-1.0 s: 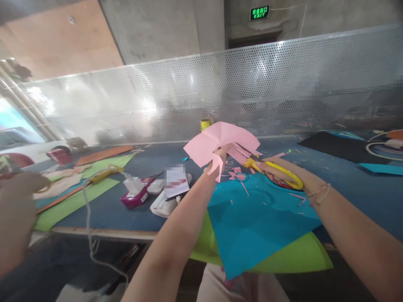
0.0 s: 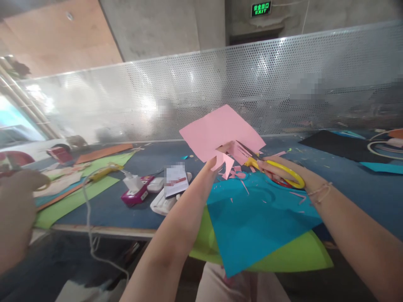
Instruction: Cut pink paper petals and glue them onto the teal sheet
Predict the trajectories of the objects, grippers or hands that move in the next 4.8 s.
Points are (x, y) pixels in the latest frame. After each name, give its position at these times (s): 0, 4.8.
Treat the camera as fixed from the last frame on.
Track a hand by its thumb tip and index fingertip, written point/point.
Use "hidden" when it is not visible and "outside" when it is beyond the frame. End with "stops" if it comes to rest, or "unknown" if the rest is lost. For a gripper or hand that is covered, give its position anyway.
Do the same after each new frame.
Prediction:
pink paper sheet: (220, 132) (228, 138)
scissors with yellow and red handles: (266, 166) (280, 149)
right hand: (256, 162)/(265, 173) (261, 153)/(271, 149)

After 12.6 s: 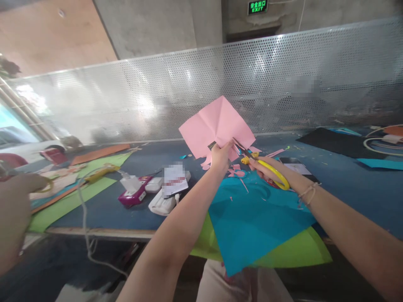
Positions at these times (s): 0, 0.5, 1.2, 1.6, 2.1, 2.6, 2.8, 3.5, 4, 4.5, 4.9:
pink paper sheet: (217, 128) (219, 127) (221, 125) (221, 126) (221, 128) (224, 129) (224, 128) (225, 129) (228, 130) stops
left hand: (234, 140)/(231, 140) (235, 140)/(231, 138) (237, 141)/(234, 138) (237, 141)/(234, 138) (233, 140)/(231, 139) (235, 141)/(233, 141) (235, 141)/(233, 140) (237, 141)/(235, 141) (238, 142)/(237, 142) stops

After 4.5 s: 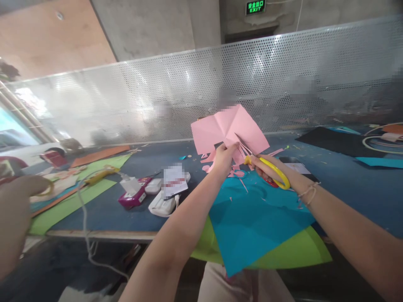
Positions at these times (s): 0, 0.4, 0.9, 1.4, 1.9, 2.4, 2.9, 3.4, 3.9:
pink paper sheet: (229, 131) (229, 132) (215, 134) (233, 142) (253, 153) (249, 156) (249, 162) (253, 143) (252, 136)
scissors with yellow and red handles: (259, 162) (259, 162) (267, 151) (275, 149) (276, 150) (273, 152) (268, 155) (281, 144) (284, 143)
left hand: (239, 144)/(237, 144) (239, 143)/(238, 144) (226, 143)/(224, 142) (240, 154)/(240, 154) (241, 160)/(236, 162) (244, 158)/(243, 160) (245, 162)/(240, 164) (236, 141)/(239, 155) (245, 148)/(244, 150)
right hand: (247, 158)/(253, 169) (246, 158)/(254, 168) (255, 149)/(262, 154) (260, 152)/(265, 149) (263, 154)/(268, 149) (260, 159)/(263, 153) (260, 164)/(261, 158) (265, 150)/(272, 142) (265, 147)/(274, 141)

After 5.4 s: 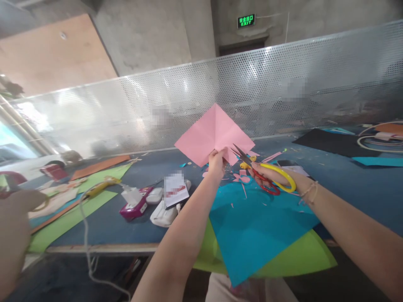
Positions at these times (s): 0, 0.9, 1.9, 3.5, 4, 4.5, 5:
pink paper sheet: (215, 136) (224, 138) (213, 140) (225, 138) stops
scissors with yellow and red handles: (258, 169) (258, 168) (265, 165) (261, 169) (260, 169) stops
left hand: (227, 148)/(225, 147) (237, 153)/(236, 152) (226, 152)/(223, 155) (237, 153)/(236, 154) stops

